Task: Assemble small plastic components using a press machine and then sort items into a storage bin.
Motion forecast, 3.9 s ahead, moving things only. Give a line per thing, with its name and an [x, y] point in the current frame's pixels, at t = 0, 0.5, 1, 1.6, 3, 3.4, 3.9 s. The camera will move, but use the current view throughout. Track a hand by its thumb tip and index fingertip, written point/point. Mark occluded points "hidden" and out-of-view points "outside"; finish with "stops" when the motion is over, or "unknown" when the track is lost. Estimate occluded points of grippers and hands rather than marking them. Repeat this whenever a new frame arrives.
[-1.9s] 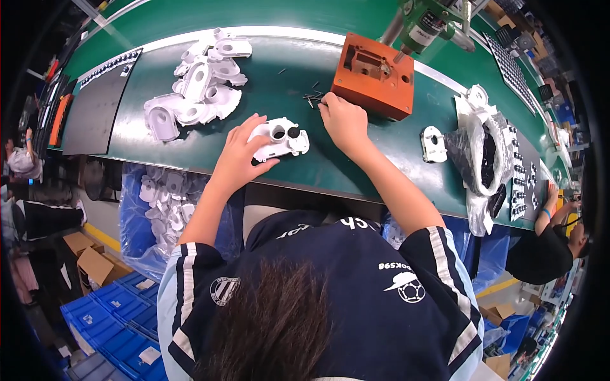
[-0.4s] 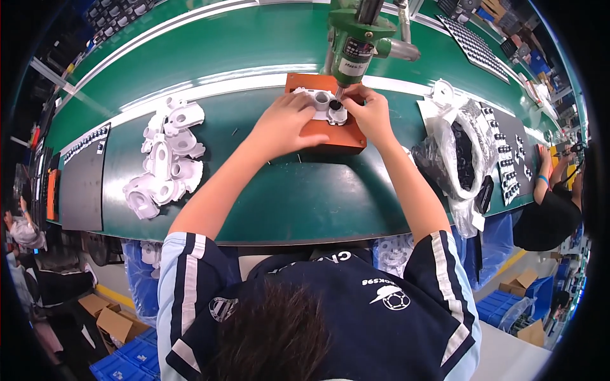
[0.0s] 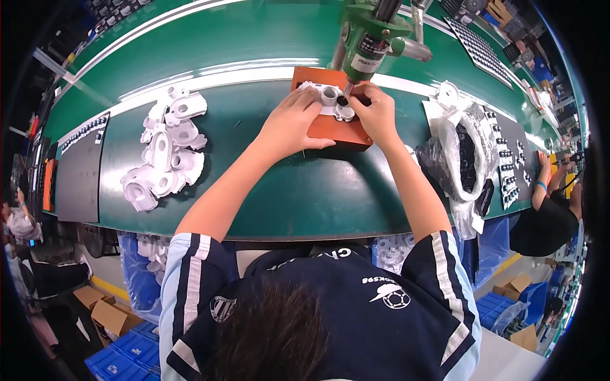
white plastic housing assembly with black wheel: [326, 101] [323, 100] [324, 101] [327, 104] [239, 45] [323, 63] [323, 63]
white plastic base plate: [411, 155] [411, 155] [411, 155] [411, 155] [403, 162] [394, 169] [300, 162]
white plastic housing with tube: [160, 152] [160, 152] [160, 152] [160, 152] [160, 152] [162, 144] [283, 158]
metal press lever with red knob: [418, 19] [418, 19] [418, 19] [438, 9] [418, 15] stops
left hand: [327, 140]/[316, 107] [329, 140]/[317, 104] [329, 140]/[319, 102] [328, 140]/[318, 104] [275, 61]/[260, 45] [172, 146]/[149, 134] [275, 179]/[263, 148]
right hand: [348, 95]/[351, 91] [350, 103]/[348, 96] [376, 111]/[377, 89] outside/[412, 2] [397, 172]/[407, 152] [389, 172]/[403, 148] [301, 165]/[314, 127]

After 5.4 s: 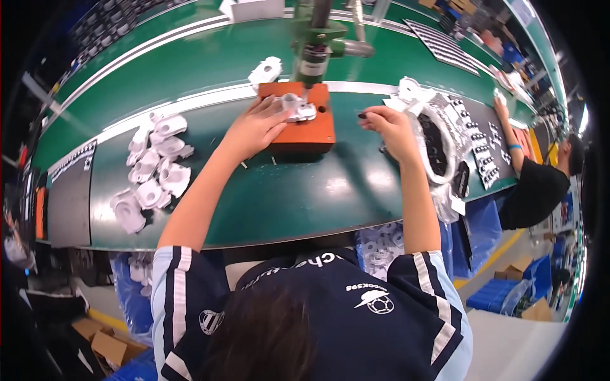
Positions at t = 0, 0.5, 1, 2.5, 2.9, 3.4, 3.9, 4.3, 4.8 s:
metal press lever with red knob: [358, 19] [358, 19] [358, 19] [358, 19] [358, 19] [358, 19] [368, 12] [379, 12] [413, 50]
small black plastic wheel: [362, 116] [307, 108] stops
small metal pin: hidden hidden hidden [322, 100] [313, 100] [311, 103] [310, 105] [310, 105] hidden
left hand: [282, 126]/[287, 109] [281, 128]/[288, 114] [299, 147]/[294, 114] [299, 143]/[294, 114] [303, 144]/[294, 116] [304, 145]/[295, 116] [305, 148]/[296, 117] [303, 147]/[295, 118] [300, 120]/[291, 93]
right hand: [370, 115]/[366, 112] [310, 101]/[311, 102] [310, 108]/[319, 101] [326, 102]/[323, 95] [313, 99]/[315, 96] [315, 115]/[314, 103] outside [405, 40]/[405, 36] [502, 72]/[458, 75]

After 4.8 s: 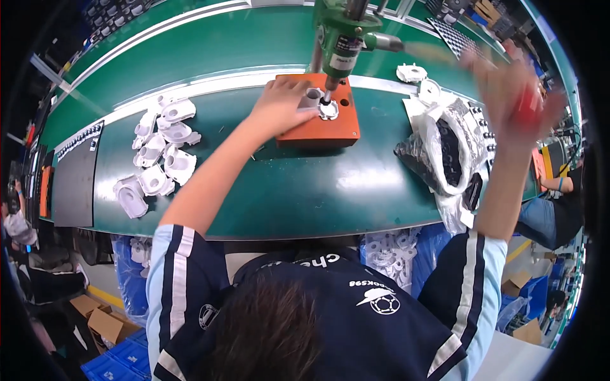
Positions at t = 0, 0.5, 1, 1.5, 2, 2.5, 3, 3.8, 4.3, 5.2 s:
white plastic base plate: [322, 109] [275, 71] [256, 49] [374, 64] stops
white plastic housing with tube: [313, 98] [281, 60] [253, 42] [374, 62] stops
white plastic base plate: [429, 90] [429, 90] [429, 91] [414, 151] [272, 188] [256, 188] [285, 180] [315, 144] [304, 96] [315, 102]
white plastic housing with tube: [154, 181] [154, 181] [154, 181] [157, 182] [156, 185] [242, 198] [275, 194] [312, 149] [298, 91] [302, 96]
metal press lever with red knob: [448, 57] [386, 16] stops
small black plastic wheel: [325, 101] [277, 56] hidden hidden hidden hidden hidden hidden hidden hidden
left hand: [314, 114]/[307, 85] [277, 66]/[275, 51] [260, 52]/[247, 35] [163, 166]/[146, 159] [165, 191]/[155, 186] [233, 183]/[230, 178] [258, 175]/[255, 169] [303, 165]/[292, 161] [299, 108]/[301, 94] [298, 111]/[303, 107]
right hand: [536, 96]/[489, 91] [413, 51]/[420, 52] [434, 82]/[441, 83] [434, 148]/[413, 130] [276, 216]/[284, 194] [259, 203]/[256, 160] [286, 204]/[276, 160] [368, 146]/[365, 117] [450, 139]/[453, 133] [448, 147]/[449, 146]

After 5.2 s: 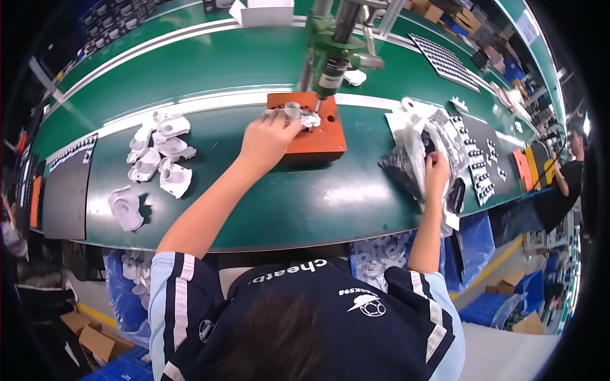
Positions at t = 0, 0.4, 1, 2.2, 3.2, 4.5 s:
small black plastic wheel: hidden [436, 162] [350, 113] [312, 115] stops
left hand: [288, 128]/[293, 124] [296, 125]/[298, 122] [311, 153]/[299, 125] [289, 124]/[297, 127] stops
right hand: [430, 157]/[431, 155] [431, 159]/[435, 156] [356, 120]/[355, 112] [309, 134]/[313, 120] [251, 172]/[253, 169] [232, 174]/[235, 171]

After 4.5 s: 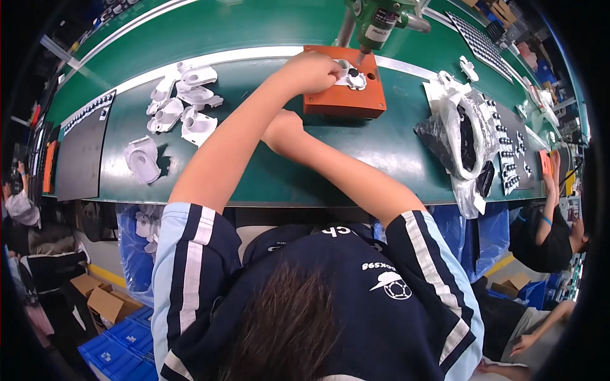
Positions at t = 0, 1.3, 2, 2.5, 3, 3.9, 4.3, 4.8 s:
white plastic base plate: [350, 79] [347, 76] [344, 73] [346, 73] [350, 69] [297, 84] [261, 125] [252, 146]
white plastic housing with tube: [340, 70] [337, 67] [335, 64] [335, 64] [340, 60] [292, 81] [267, 127] [255, 143]
metal press lever with red knob: [418, 6] [418, 6] [418, 6] outside [435, 62] [419, 1] stops
left hand: [327, 77]/[334, 78] [348, 99]/[339, 79] [349, 106]/[342, 77] [351, 112]/[341, 80] [348, 115]/[342, 78] [300, 73]/[310, 67] [254, 108]/[292, 101] [248, 117]/[290, 109]
right hand: [260, 127]/[263, 124] [359, 66]/[361, 65] [365, 96]/[364, 80] outside [425, 159]/[444, 158] [443, 74]/[434, 62] [386, 136]/[376, 131] [376, 149]/[365, 143]

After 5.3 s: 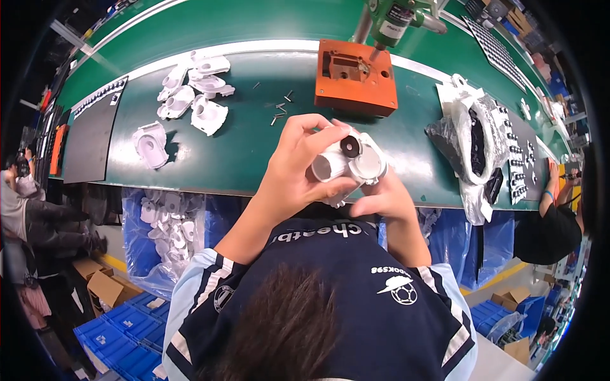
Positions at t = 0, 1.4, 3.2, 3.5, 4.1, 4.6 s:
white plastic base plate: [355, 166] [406, 143] [467, 13] stops
white plastic housing with tube: [337, 165] [407, 135] [466, 12] stops
small black plastic wheel: [350, 147] [408, 116] hidden hidden hidden hidden
left hand: [352, 185]/[341, 132] [308, 180]/[296, 152] [422, 363]/[505, 337] [408, 365]/[485, 336] outside/[490, 375] outside/[489, 374]
right hand: [355, 209]/[346, 120] [411, 136]/[404, 127] unknown

